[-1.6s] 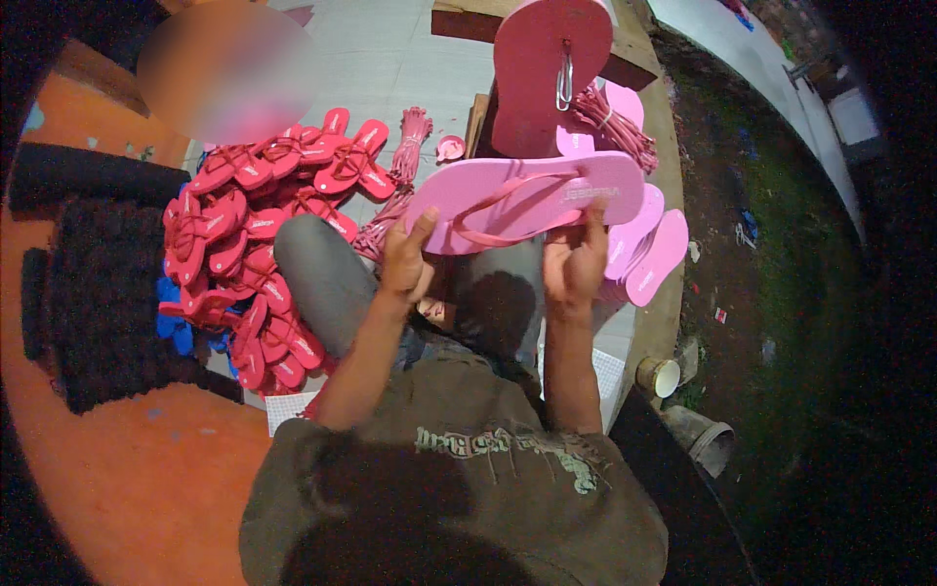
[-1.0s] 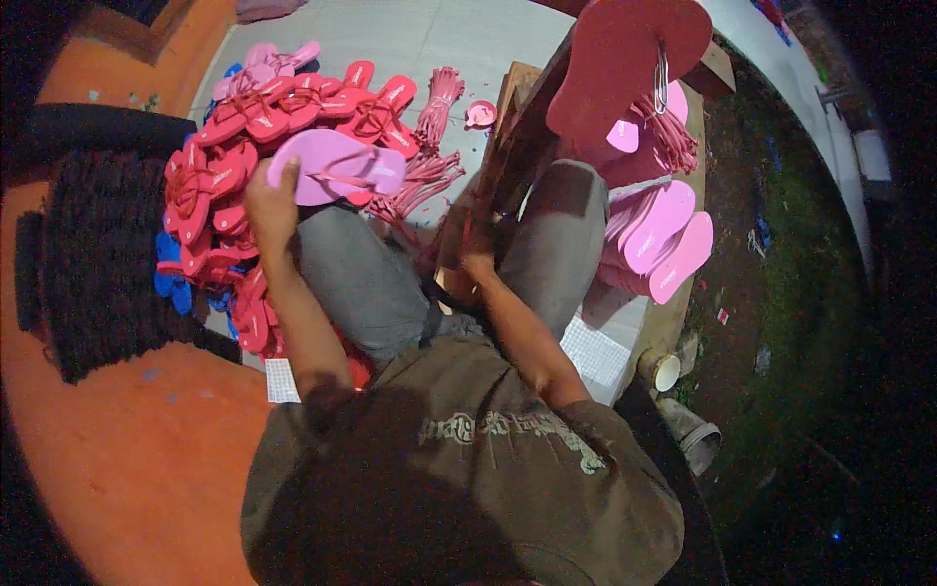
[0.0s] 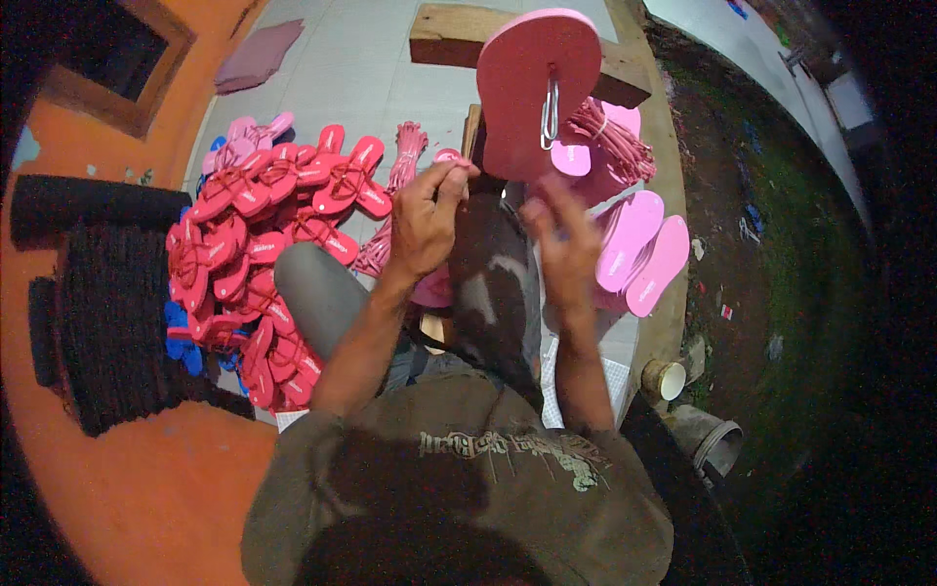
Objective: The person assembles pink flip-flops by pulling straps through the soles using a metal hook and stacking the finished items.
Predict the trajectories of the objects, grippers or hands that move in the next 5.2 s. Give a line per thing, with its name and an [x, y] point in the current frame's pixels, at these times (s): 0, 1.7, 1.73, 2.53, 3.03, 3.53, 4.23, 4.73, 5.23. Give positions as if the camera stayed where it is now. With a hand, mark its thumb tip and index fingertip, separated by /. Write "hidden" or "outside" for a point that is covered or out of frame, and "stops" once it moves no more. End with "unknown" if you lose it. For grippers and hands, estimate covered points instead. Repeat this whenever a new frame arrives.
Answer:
pink flip-flop sole: [533, 92] [593, 126] [585, 123] [558, 98] [553, 66] [498, 43] [495, 168] [499, 81] [440, 144]
pink flip-flop strap: [463, 167] hidden hidden [504, 126] [547, 33] [508, 5] [510, 185] [522, 82] [451, 142]
left hand: [464, 172]/[473, 174] [595, 106]/[563, 107] [593, 105]/[564, 103] [566, 32]/[555, 34] [547, 66]/[530, 50] [479, 18]/[476, 14] [508, 87]/[514, 102] [517, 89]/[514, 120] [446, 159]/[445, 190]
right hand: [537, 205]/[555, 176] [600, 116]/[592, 123] [597, 109]/[592, 120] [586, 35]/[584, 43] [558, 50]/[560, 57] [510, 51]/[512, 17] [503, 158]/[501, 124] [515, 81]/[530, 60] [451, 109]/[469, 113]

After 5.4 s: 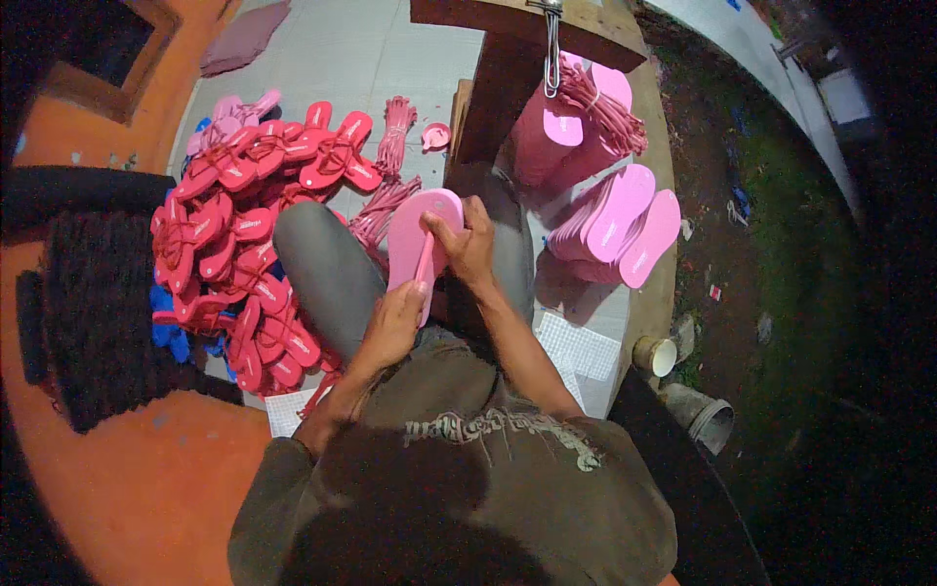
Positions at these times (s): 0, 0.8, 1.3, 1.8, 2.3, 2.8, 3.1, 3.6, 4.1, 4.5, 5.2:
pink flip-flop sole: [420, 252] [450, 243] [454, 254] [445, 267] [446, 262] [481, 171] [465, 174] [534, 206] [532, 179] [564, 151] [537, 178]
pink flip-flop strap: [426, 261] [436, 251] [444, 255] [437, 272] [436, 267] [477, 232] [466, 219] [506, 231] [498, 195] [491, 166] hidden
left hand: [420, 281]/[418, 306] [431, 219]/[436, 205] [446, 225]/[442, 220] [438, 243]/[434, 237] [440, 238]/[432, 232] [378, 152]/[355, 121] [451, 167]/[451, 142] [523, 189]/[528, 148] [548, 142]/[555, 116] [561, 118]/[539, 81] [539, 152]/[553, 128]
right hand: [430, 215]/[448, 209] [470, 214]/[475, 193] [546, 94]/[535, 103] [559, 112]/[543, 143] [565, 147]/[537, 163] [573, 206]/[570, 196] [517, 244]/[533, 193] [551, 177]/[555, 149] [578, 155]/[576, 124] [597, 134]/[588, 121] [565, 152]/[582, 124]

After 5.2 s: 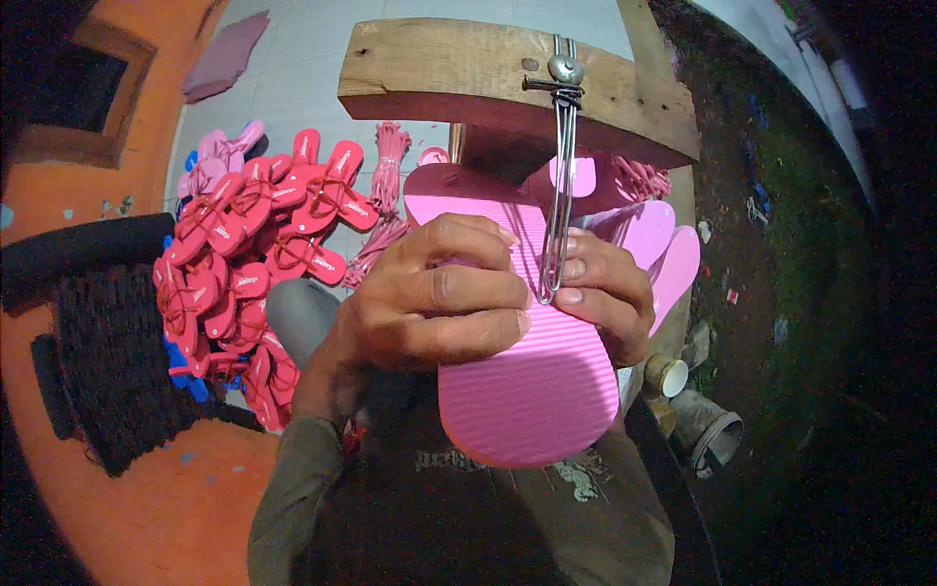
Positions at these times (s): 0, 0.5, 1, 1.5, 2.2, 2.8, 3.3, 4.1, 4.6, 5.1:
pink flip-flop sole: [512, 315] [513, 311] [509, 312] [545, 114] [523, 121] [528, 103] [511, 115] [503, 126] [513, 142] [578, 332]
pink flip-flop strap: hidden hidden hidden [472, 291] [483, 278] [528, 248] [519, 278] [521, 267] [544, 237] [470, 426]
left hand: [499, 340]/[515, 323] [504, 339]/[516, 319] [499, 336]/[510, 311] [464, 110]/[388, 80] [442, 290]/[437, 278] [528, 119]/[461, 87] [596, 94]/[488, 58] [584, 82]/[525, 60] [532, 115]/[520, 100] [533, 453]/[518, 398]
right hand: [536, 329]/[562, 298] [556, 321]/[559, 292] [569, 338]/[556, 290] [577, 161]/[591, 160] [493, 348]/[491, 326] [603, 204]/[578, 191] [550, 270]/[521, 258] [562, 227]/[526, 246] [600, 138]/[577, 118] [580, 397]/[605, 361]

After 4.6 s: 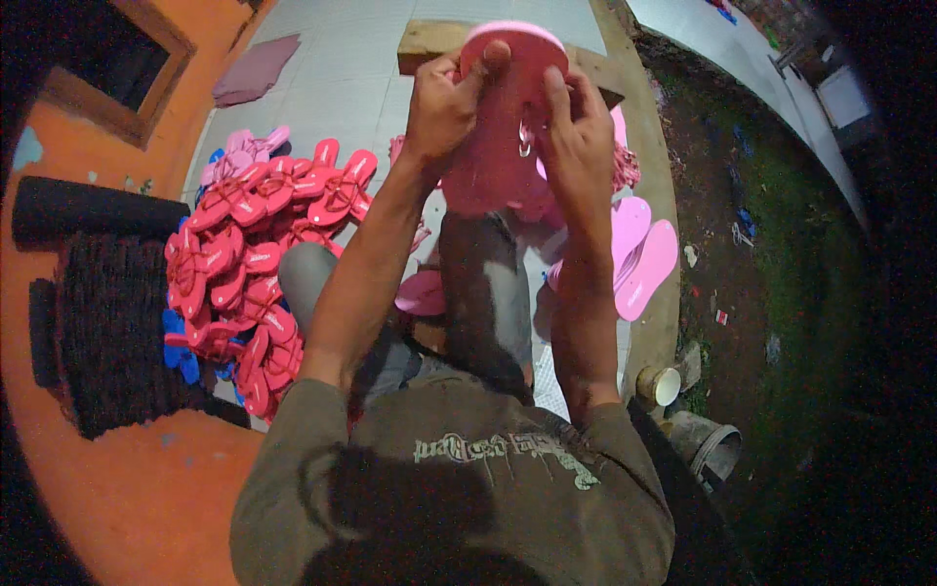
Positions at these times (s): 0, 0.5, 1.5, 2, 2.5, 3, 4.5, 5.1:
pink flip-flop with strap: [420, 293] [420, 293] [420, 293] [420, 293] [420, 293] [420, 293] [420, 293] [431, 255]
pink flip-flop sole: [505, 120] [567, 272] [584, 112] [566, 77] [570, 50] [574, 80] [425, 148] [310, 191]
pink flip-flop strap: [524, 148] [513, 278] [505, 71] [535, 42] [589, 19] hidden [421, 115] [320, 201]
left hand: [508, 55]/[504, 61] [529, 284]/[512, 247] [517, 87]/[508, 79] [518, 83]/[517, 92] [539, 86]/[543, 118] [547, 20]/[554, 37] [388, 150]/[393, 154] [264, 183]/[263, 182]
right hand: [550, 69]/[543, 76] [568, 282]/[586, 254] [575, 114]/[594, 85] [577, 58]/[585, 30] [569, 28]/[571, 14] [590, 90]/[583, 57] [476, 126]/[483, 120] [439, 238]/[432, 217]

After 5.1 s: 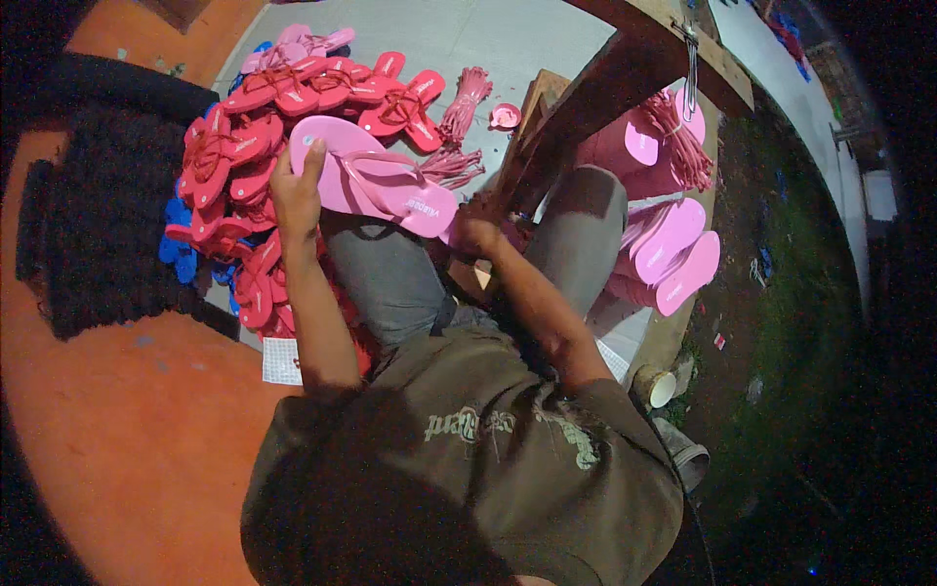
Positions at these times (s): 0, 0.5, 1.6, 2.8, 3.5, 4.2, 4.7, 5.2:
pink flip-flop with strap: [451, 236] [542, 248] [525, 282] [372, 36] stops
pink flip-flop sole: [372, 177] [445, 162] [484, 220] [309, 47] stops
pink flip-flop strap: [375, 182] [447, 166] [490, 225] hidden [310, 49] stops
pink flip-flop sole: [669, 240] [669, 240] [669, 240] [678, 240] [585, 206] [653, 165] [625, 95] [625, 95]
left hand: [319, 141]/[317, 136] [369, 115]/[383, 113] [473, 169]/[464, 165] [341, 50]/[356, 48] [588, 202]/[589, 178] [662, 153]/[672, 133] [572, 80]/[525, 23] [568, 222]/[556, 197]
right hand: [461, 217]/[461, 196] [584, 215]/[594, 200] [549, 272]/[560, 258] [647, 238]/[679, 249] [616, 212]/[622, 189] [690, 173]/[700, 153] [707, 171]/[737, 188] [647, 271]/[683, 278]

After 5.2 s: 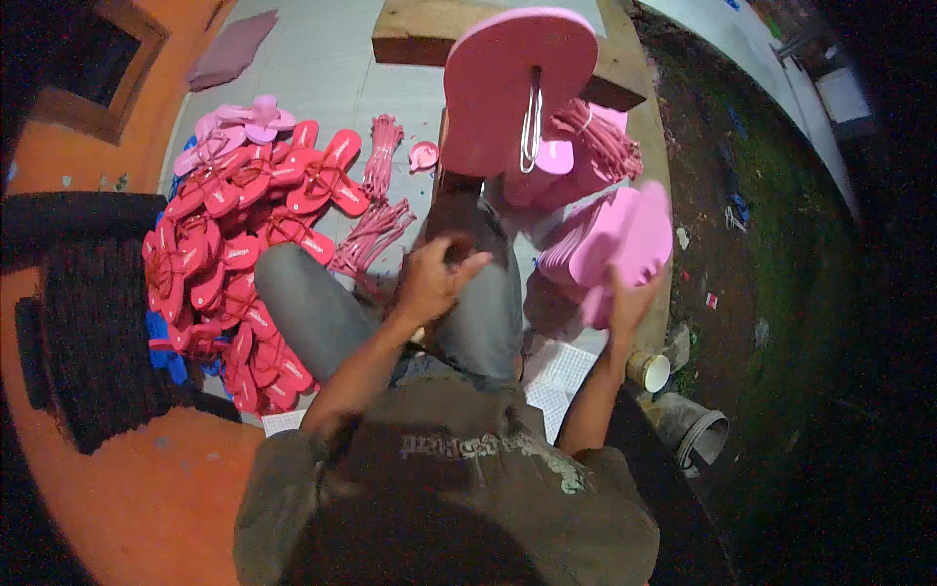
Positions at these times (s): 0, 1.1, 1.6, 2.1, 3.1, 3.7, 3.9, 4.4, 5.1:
pink flip-flop sole: [630, 252] [542, 119] stops
pink flip-flop strap: hidden hidden hidden hidden [391, 320] [465, 308] [466, 299] [464, 282] [461, 293]
left hand: [482, 258]/[465, 233] [516, 104]/[454, 59] [372, 222]/[371, 225] [398, 228]/[390, 220] [366, 176]/[367, 191] [445, 241]/[448, 234] [440, 261]/[444, 258] [467, 276]/[461, 276] [453, 269]/[462, 275]
right hand: [599, 267]/[644, 260] [563, 118]/[638, 90] [477, 263]/[489, 255] [489, 258]/[495, 253] [424, 320]/[420, 308] [498, 241]/[481, 246] [490, 233]/[478, 236] [479, 263]/[478, 260] [480, 268]/[467, 268]

